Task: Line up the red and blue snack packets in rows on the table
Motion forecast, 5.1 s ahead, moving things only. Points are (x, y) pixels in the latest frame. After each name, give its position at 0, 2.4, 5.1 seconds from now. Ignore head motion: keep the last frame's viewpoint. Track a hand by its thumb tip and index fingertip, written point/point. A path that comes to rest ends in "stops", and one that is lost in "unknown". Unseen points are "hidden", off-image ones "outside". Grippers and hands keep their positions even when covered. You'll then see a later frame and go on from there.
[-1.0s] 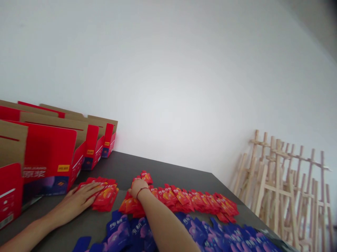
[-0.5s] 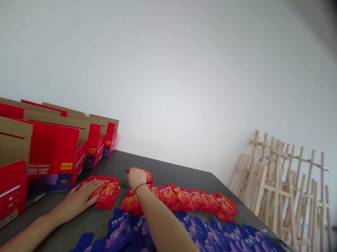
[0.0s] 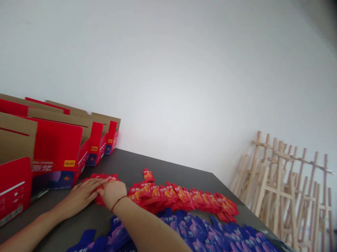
red snack packet: (148, 176) (107, 177) hidden
left hand: (100, 190)/(107, 180) (98, 193)/(107, 182) (110, 184)/(112, 183)

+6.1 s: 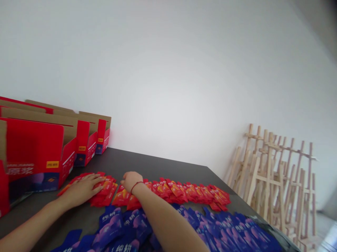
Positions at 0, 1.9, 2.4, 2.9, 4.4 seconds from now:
red snack packet: (122, 196) (125, 189) (121, 194) (125, 189) hidden
red snack packet: hidden (145, 188) (129, 186) (132, 188) (129, 185)
left hand: (101, 186)/(104, 180) (124, 202)/(129, 198) (120, 187)/(123, 190) unknown
right hand: (119, 184)/(122, 183) (146, 186)/(149, 190) (130, 193)/(132, 194) (134, 197)/(137, 192) (133, 200)/(135, 196)

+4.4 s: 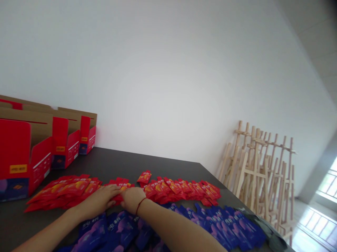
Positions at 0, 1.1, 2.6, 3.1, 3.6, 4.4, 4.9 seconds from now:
red snack packet: hidden hidden hidden hidden (145, 192) (132, 190) (123, 189)
left hand: (113, 202)/(123, 195) (115, 198)/(122, 192) (121, 205)/(129, 198) (122, 210)/(131, 194) (123, 207)/(131, 198) (125, 205)/(130, 198) (113, 198)/(117, 204)
right hand: (121, 203)/(124, 198) (127, 193)/(131, 195) unknown

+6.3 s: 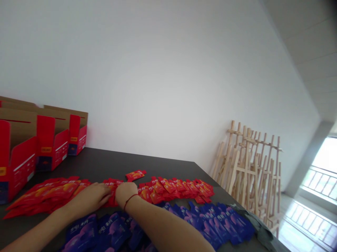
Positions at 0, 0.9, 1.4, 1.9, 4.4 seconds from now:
red snack packet: (136, 175) (136, 175) (135, 174) hidden (124, 189)
left hand: (109, 195)/(107, 202) (111, 210)/(123, 197) (109, 211)/(123, 198) (111, 208)/(121, 197) (109, 201)/(117, 193)
right hand: (118, 193)/(118, 194) (131, 185)/(133, 182) (128, 178)/(128, 180) unknown

